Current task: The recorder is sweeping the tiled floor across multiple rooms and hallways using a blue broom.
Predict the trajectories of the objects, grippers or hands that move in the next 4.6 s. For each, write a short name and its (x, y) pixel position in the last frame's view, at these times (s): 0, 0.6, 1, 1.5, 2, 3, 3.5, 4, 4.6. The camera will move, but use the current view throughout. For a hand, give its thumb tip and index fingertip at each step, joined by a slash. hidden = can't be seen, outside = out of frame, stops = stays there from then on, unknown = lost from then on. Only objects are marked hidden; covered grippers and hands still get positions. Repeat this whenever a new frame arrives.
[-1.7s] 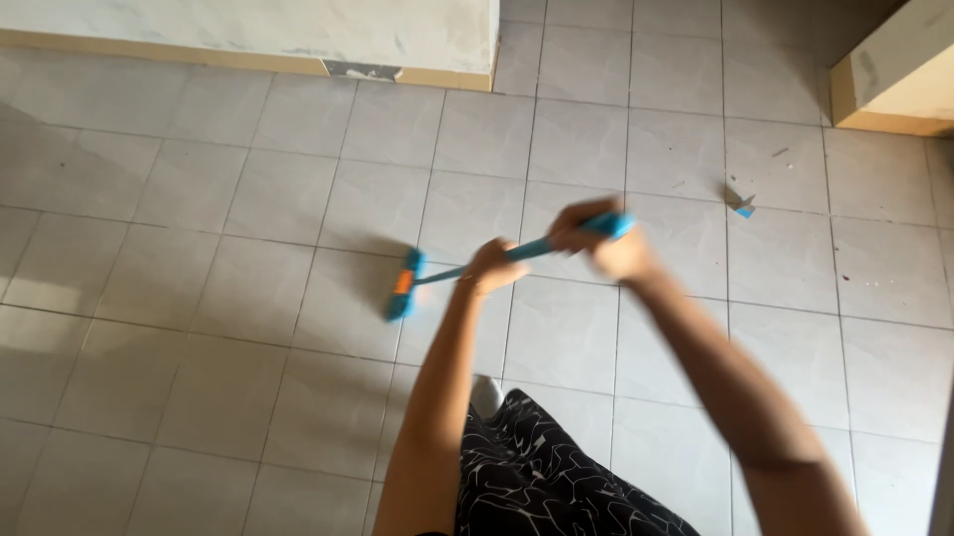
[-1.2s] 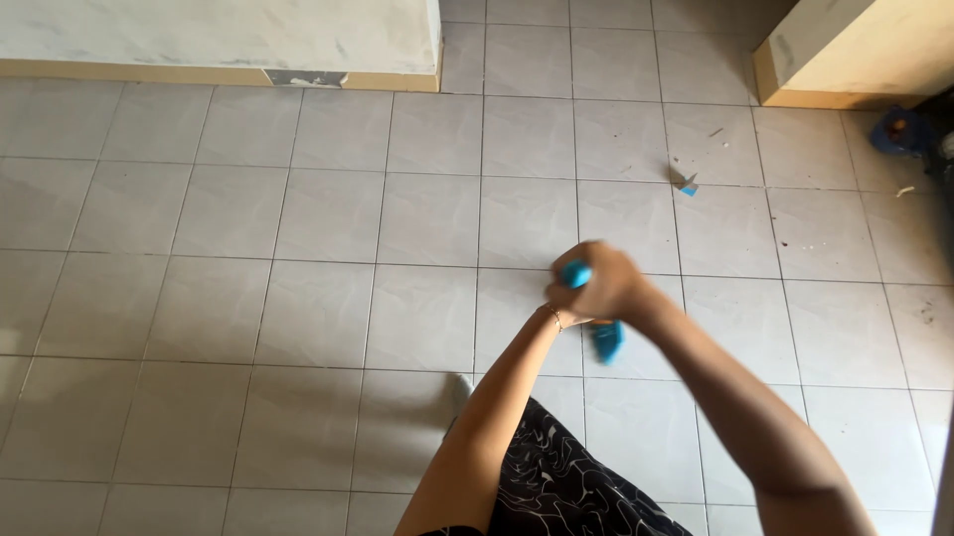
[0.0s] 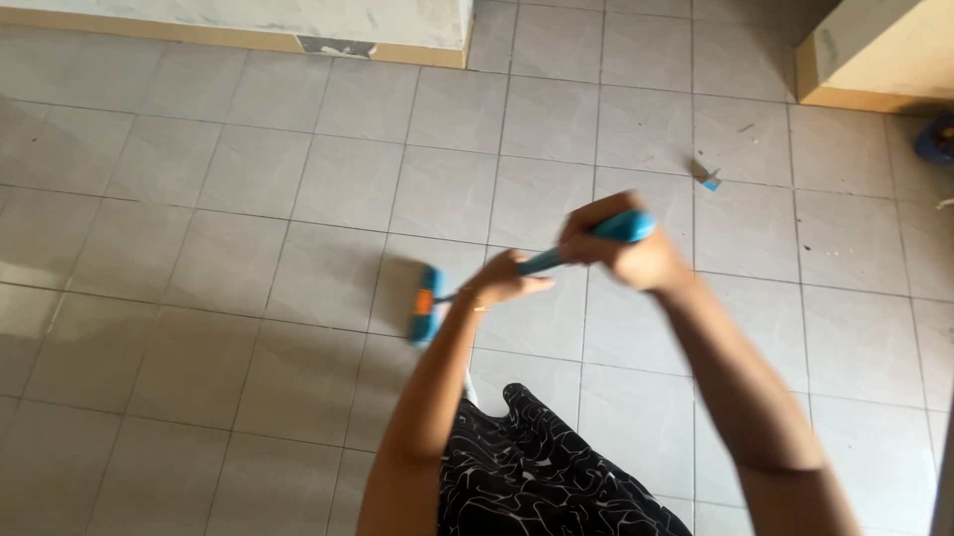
blue broom: (534, 265) (590, 291) (464, 307) (438, 352) (653, 425) outside outside outside outside
left hand: (547, 287)/(520, 291) (652, 291)/(649, 292) (488, 313)/(465, 320) (450, 365)/(431, 363) (694, 422)/(703, 408) (920, 491)/(905, 483) outside outside outside
right hand: (564, 253)/(564, 258) (575, 319)/(584, 299) (517, 319)/(512, 307) (459, 384)/(455, 373) (653, 471)/(640, 443) outside outside outside outside

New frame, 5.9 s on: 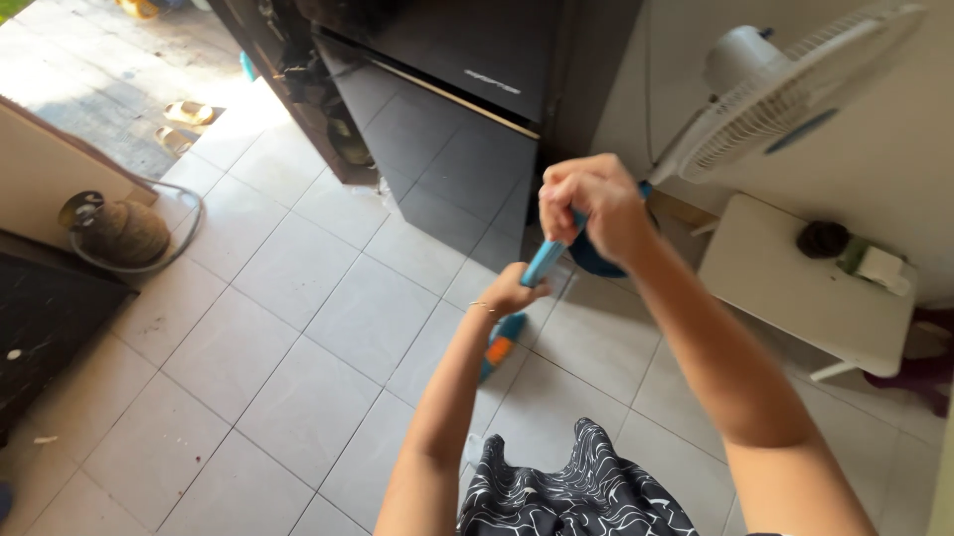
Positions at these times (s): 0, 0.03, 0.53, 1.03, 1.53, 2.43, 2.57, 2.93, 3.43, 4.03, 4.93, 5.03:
blue broom: (535, 274) (519, 273) (390, 259) (361, 264) (394, 272) (297, 193) (293, 189) (272, 118) (253, 193) (274, 185) (169, 132) (179, 114)
left hand: (550, 292)/(539, 293) (536, 291)/(526, 292) (420, 272)/(416, 269) (388, 264)/(379, 268) (453, 276)/(440, 293) (327, 217)/(321, 218) (316, 210)/(314, 209) (339, 156)/(336, 160) (326, 217)/(329, 220) (298, 228)/(300, 231) (229, 166)/(237, 164) (253, 156)/(260, 153)
right hand: (558, 188)/(574, 218) (538, 194)/(553, 223) (393, 227)/(406, 242) (385, 265)/(393, 277) (278, 190)/(303, 210) (293, 163)/(301, 170) (298, 171)/(307, 175) (183, 11)/(223, 21) (96, 150)/(116, 164) (78, 199)/(97, 210) (110, 61)/(117, 79) (83, 10)/(97, 34)

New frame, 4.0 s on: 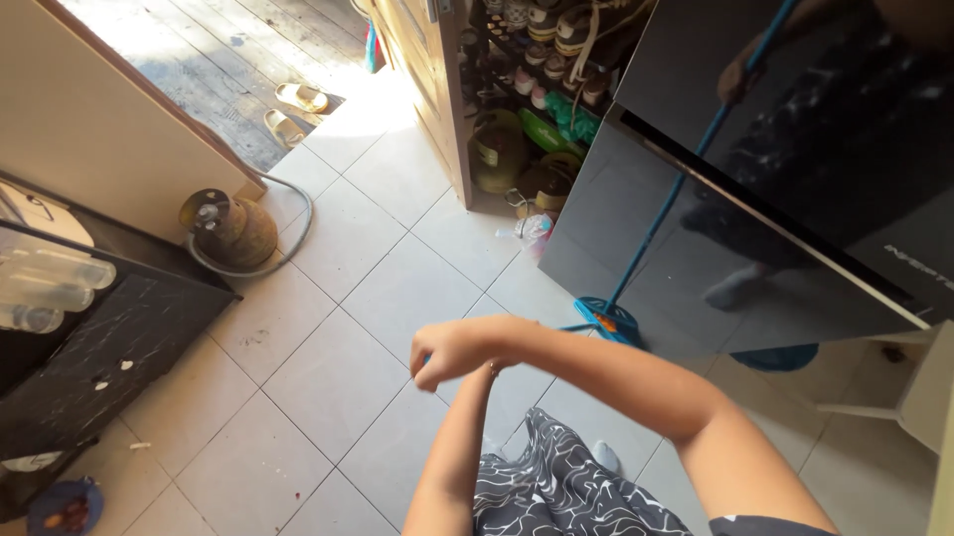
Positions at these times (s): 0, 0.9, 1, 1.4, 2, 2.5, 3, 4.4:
blue broom: (574, 329) (511, 283) (566, 290) (632, 336) (505, 296) (580, 337) (496, 307) (447, 233)
left hand: (538, 344)/(532, 341) (507, 285)/(513, 281) (561, 296)/(565, 289) (647, 348)/(630, 349) (506, 285)/(498, 285) (610, 350)/(594, 346) (493, 317)/(486, 309) (563, 135)/(538, 151)
right hand: (427, 387)/(432, 390) (601, 284)/(581, 293) (671, 264)/(652, 283) (630, 264)/(659, 291) (569, 330)/(566, 337) (508, 309)/(551, 311) (337, 391)/(347, 392) (440, 252)/(465, 232)

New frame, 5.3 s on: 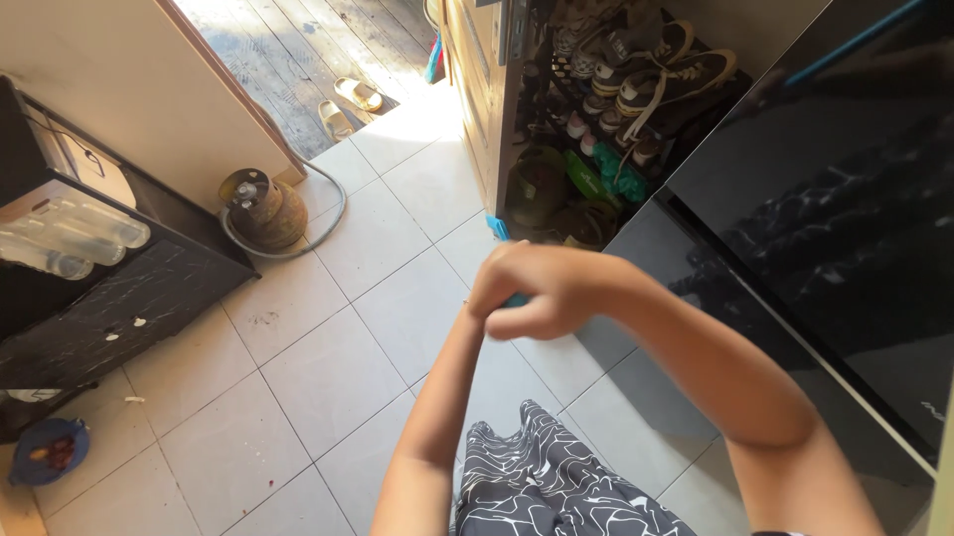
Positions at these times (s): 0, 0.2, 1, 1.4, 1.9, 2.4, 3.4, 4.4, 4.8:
blue broom: (502, 237) (507, 240) (424, 187) (418, 200) (450, 235) (446, 230) (449, 218) (460, 226) (398, 455)
left hand: (524, 268)/(527, 254) (523, 264)/(530, 260) (457, 188)/(455, 202) (437, 196)/(434, 203) (445, 195)/(440, 198) (438, 192)/(434, 196) (446, 174)/(442, 177) (471, 215)/(467, 237) (405, 390)/(406, 392)
right hand: (502, 327)/(519, 307) (506, 320)/(523, 298) (529, 269)/(525, 251) (522, 301)/(515, 293) (525, 312)/(523, 314) (529, 288)/(526, 284) (544, 262)/(544, 253) (424, 147)/(450, 166) (344, 466)/(388, 440)

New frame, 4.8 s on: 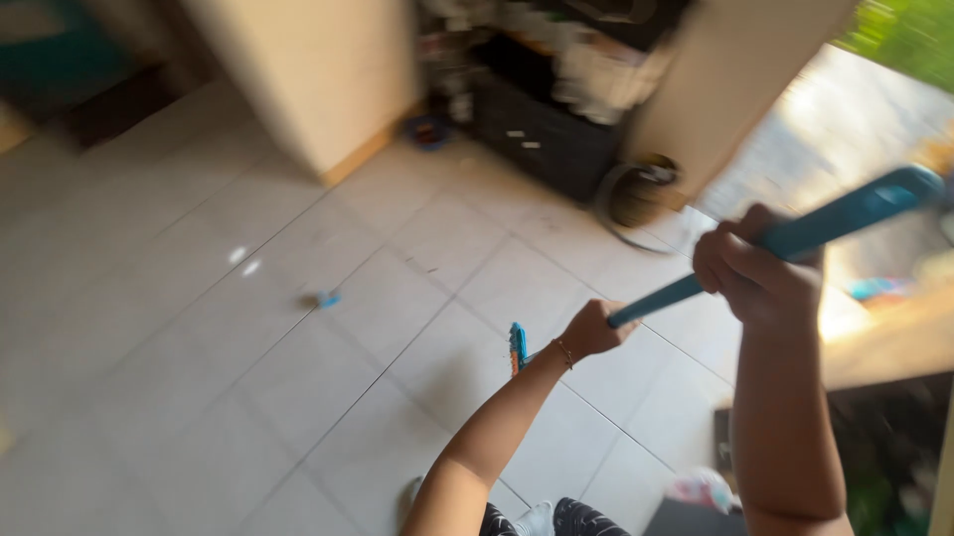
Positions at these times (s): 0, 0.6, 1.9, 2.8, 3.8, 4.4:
blue broom: (634, 311) (77, 465) outside outside hidden hidden
left hand: (638, 316)/(631, 319) (181, 433)/(177, 448) outside outside unknown
right hand: (739, 241)/(754, 265) outside/(39, 401) outside outside unknown

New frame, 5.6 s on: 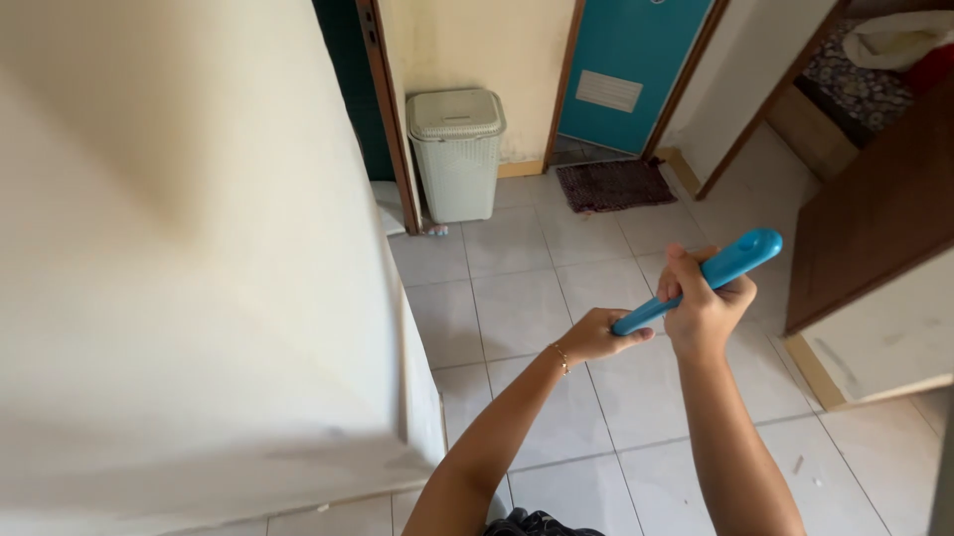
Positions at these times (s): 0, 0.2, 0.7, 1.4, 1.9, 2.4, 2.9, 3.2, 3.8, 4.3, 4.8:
blue broom: (630, 322) (587, 280) (524, 173) (409, 98) (321, 96) (225, 61) (152, 53) (93, 35) outside outside outside
left hand: (653, 339)/(641, 344) (609, 297)/(601, 301) (536, 190)/(527, 204) (422, 120)/(419, 127) (339, 121)/(336, 129) (245, 93)/(245, 99) (175, 93)/(178, 100) (123, 71)/(129, 82) (98, 16)/(98, 20) (64, 24)/(67, 32) outside
right hand: (674, 253)/(680, 281) (624, 213)/(627, 229) (534, 101)/(545, 111) (405, 23)/(409, 28) (303, 37)/(316, 46) outside/(207, 1) outside outside outside outside outside

